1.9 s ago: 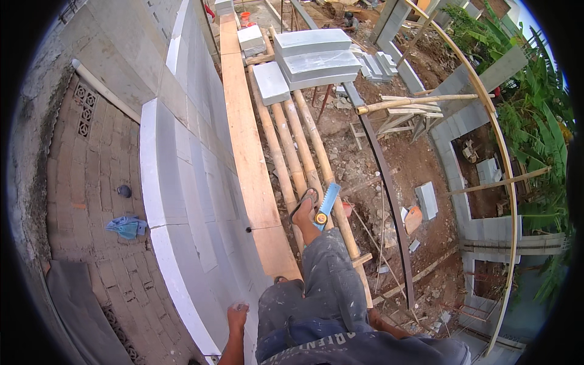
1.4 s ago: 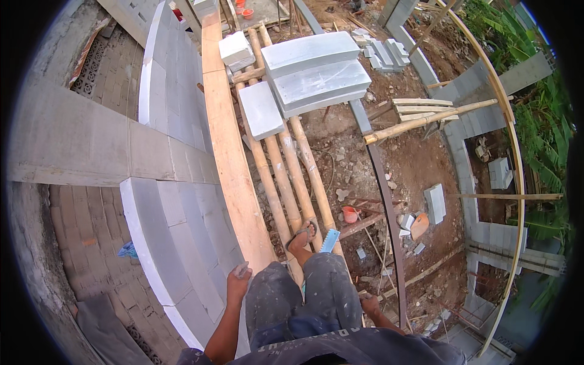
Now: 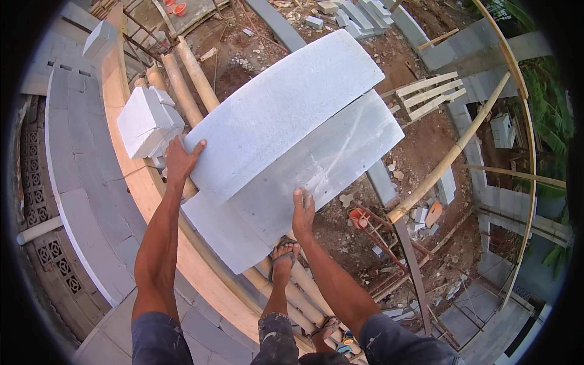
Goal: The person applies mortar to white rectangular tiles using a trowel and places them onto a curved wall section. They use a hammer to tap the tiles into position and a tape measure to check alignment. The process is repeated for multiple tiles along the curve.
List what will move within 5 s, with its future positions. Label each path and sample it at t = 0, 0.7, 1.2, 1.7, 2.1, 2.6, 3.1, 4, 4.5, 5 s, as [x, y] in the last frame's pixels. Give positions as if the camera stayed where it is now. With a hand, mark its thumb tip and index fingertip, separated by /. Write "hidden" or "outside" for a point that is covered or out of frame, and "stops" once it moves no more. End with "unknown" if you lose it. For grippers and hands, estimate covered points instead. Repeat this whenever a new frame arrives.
white rectangular concrete block: [285, 114] [281, 128] [323, 154] [310, 230] [312, 314] [339, 364] outside outside outside outside
left hand: [203, 141]/[178, 134] [198, 152]/[188, 157] [266, 223]/[259, 224] [243, 278]/[250, 274] [237, 363]/[227, 335] outside outside outside outside outside
right hand: [290, 190]/[298, 186] [250, 176]/[277, 189] [334, 225]/[333, 212] [322, 305]/[323, 281] [318, 309]/[323, 288] outside/[332, 348] outside outside outside outside

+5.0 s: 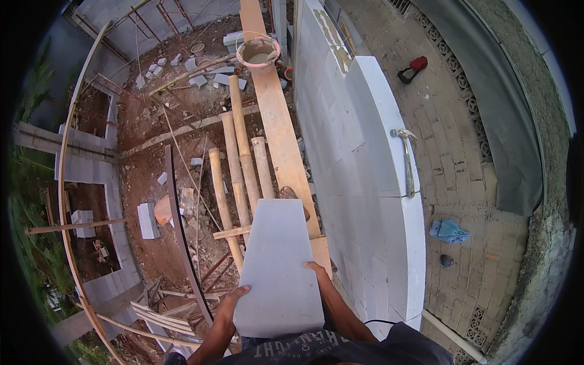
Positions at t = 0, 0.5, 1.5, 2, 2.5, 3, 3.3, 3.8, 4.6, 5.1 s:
white rectangular concrete block: [278, 269] [279, 198] [274, 94] [269, 76] [266, 59] stops
mortar trowel with wooden handle: hidden [270, 60] [270, 60] [270, 60] [270, 60] [268, 57] [266, 56] [279, 45] [270, 55] [271, 40]
left hand: [247, 287]/[252, 289] [246, 188]/[249, 203] [245, 67]/[250, 80] [250, 36]/[244, 50] [251, 39]/[243, 45] [242, 47]/[237, 57] [246, 68]/[238, 76] [258, 62]/[254, 60] [241, 64]/[237, 67] [248, 81]/[240, 67]
right hand: [306, 264]/[298, 263] [305, 179]/[299, 188] [285, 64]/[281, 79] [281, 55]/[278, 67] [282, 62]/[288, 68] [272, 66]/[278, 64] [274, 65]/[275, 64] [286, 55]/[288, 53] [288, 62]/[288, 62] [290, 47]/[288, 49]

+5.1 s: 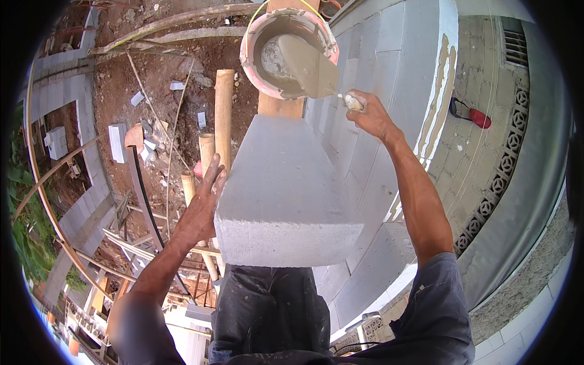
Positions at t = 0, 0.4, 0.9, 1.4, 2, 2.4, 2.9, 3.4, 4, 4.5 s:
white rectangular concrete block: [285, 194] [287, 201] [293, 196] [294, 192] [285, 186] [276, 187] [276, 193] [280, 187] [281, 194] [289, 176]
mortar trowel with wooden handle: [319, 77] [379, 185] [329, 213] [276, 220] [319, 240] [349, 207] [370, 146] [297, 58] [331, 78] [367, 228]
left hand: [237, 219]/[224, 166] [250, 210]/[237, 154] [250, 201]/[234, 150] [245, 194]/[231, 146] [239, 192]/[230, 149] [232, 192]/[227, 150] [230, 192]/[226, 151] [231, 217]/[229, 159] [237, 200]/[233, 145] [233, 174]/[229, 125]
right hand: [350, 114]/[345, 103] [417, 240]/[420, 217] [357, 259]/[361, 244] [277, 256]/[280, 250] [320, 280]/[318, 275] [345, 229]/[357, 222] [365, 178]/[372, 161] [307, 76]/[309, 72] [353, 102]/[353, 96] [393, 280]/[402, 264]

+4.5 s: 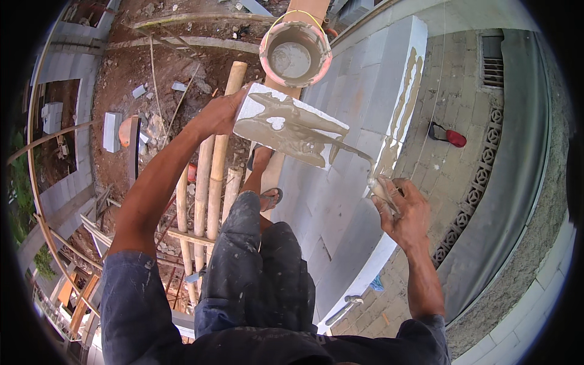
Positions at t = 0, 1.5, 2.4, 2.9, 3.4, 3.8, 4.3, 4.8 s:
white rectangular concrete block: [290, 126] [284, 138] [312, 147] [322, 144] [315, 165] [333, 194] [497, 169] [481, 143]
mortar trowel with wooden handle: [351, 153] [295, 72] stops
left hand: [244, 124]/[251, 83] [243, 150]/[256, 101] [303, 184]/[325, 152] [347, 181]/[353, 155] [334, 233]/[359, 212] [228, 136]/[320, 117] [471, 82]/[525, 134] [481, 101]/[505, 136]
right hand: [379, 201]/[384, 180] [301, 76]/[307, 75] [273, 166]/[283, 122] [297, 165]/[292, 130] [284, 184]/[285, 132] [316, 225]/[317, 147] [467, 223]/[509, 165] [464, 172]/[496, 147]

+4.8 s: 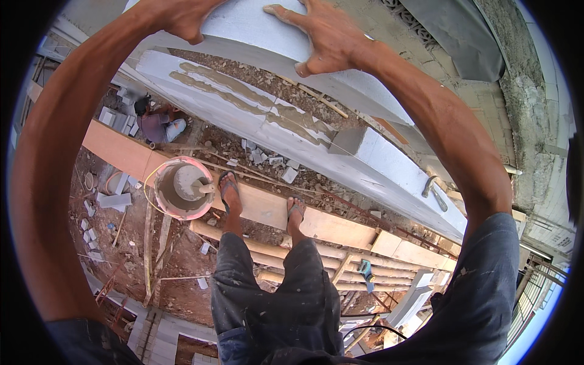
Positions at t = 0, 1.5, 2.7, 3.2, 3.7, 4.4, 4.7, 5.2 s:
white rectangular concrete block: [265, 36] [253, 89] [275, 101] [281, 105] [275, 103] [277, 105] [276, 100] [259, 88]
metal claw hammer: [434, 193] hidden hidden [434, 198] [434, 172] [360, 112] [369, 110] [330, 68]
left hand: [200, 43]/outside [216, 81]/[253, 54] [193, 85]/[240, 54] [183, 90]/[237, 52] [225, 89]/[234, 54] [232, 86]/[238, 54] [243, 80]/[222, 48] [262, 89]/[234, 98]
right hand: [305, 67]/[272, 6] [288, 116]/[267, 71] [320, 97]/[320, 64] [436, 207]/[440, 194] [440, 181]/[445, 178] [373, 121]/[372, 118] [377, 121]/[376, 122] [344, 79]/[344, 75]

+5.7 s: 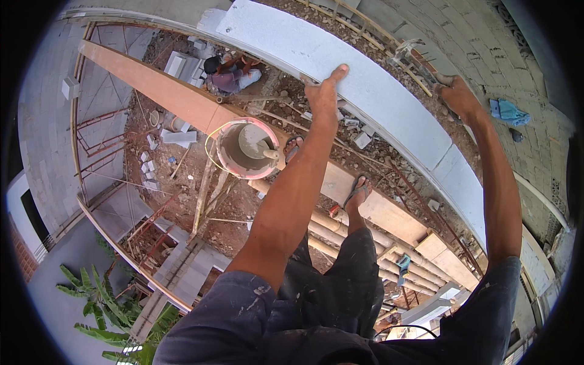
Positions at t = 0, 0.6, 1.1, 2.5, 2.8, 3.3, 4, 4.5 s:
white rectangular concrete block: [347, 78] [345, 75] [336, 66] [314, 67] [304, 54] [324, 61] [349, 87] [329, 58]
metal claw hammer: [424, 67] [418, 50] outside outside [384, 44] [342, 86] [321, 89] outside
left hand: [346, 69]/[316, 69] [350, 69]/[317, 69] [373, 75]/[327, 80] [346, 79]/[306, 93] [220, 23]/[210, 20] [257, 25]/[237, 13] [245, 24]/[235, 5] [360, 64]/[347, 45]
right hand: [435, 86]/[441, 83] [444, 83]/[444, 70] outside outside [372, 73]/[385, 77] [335, 105]/[343, 111] [312, 117]/[322, 121] outside

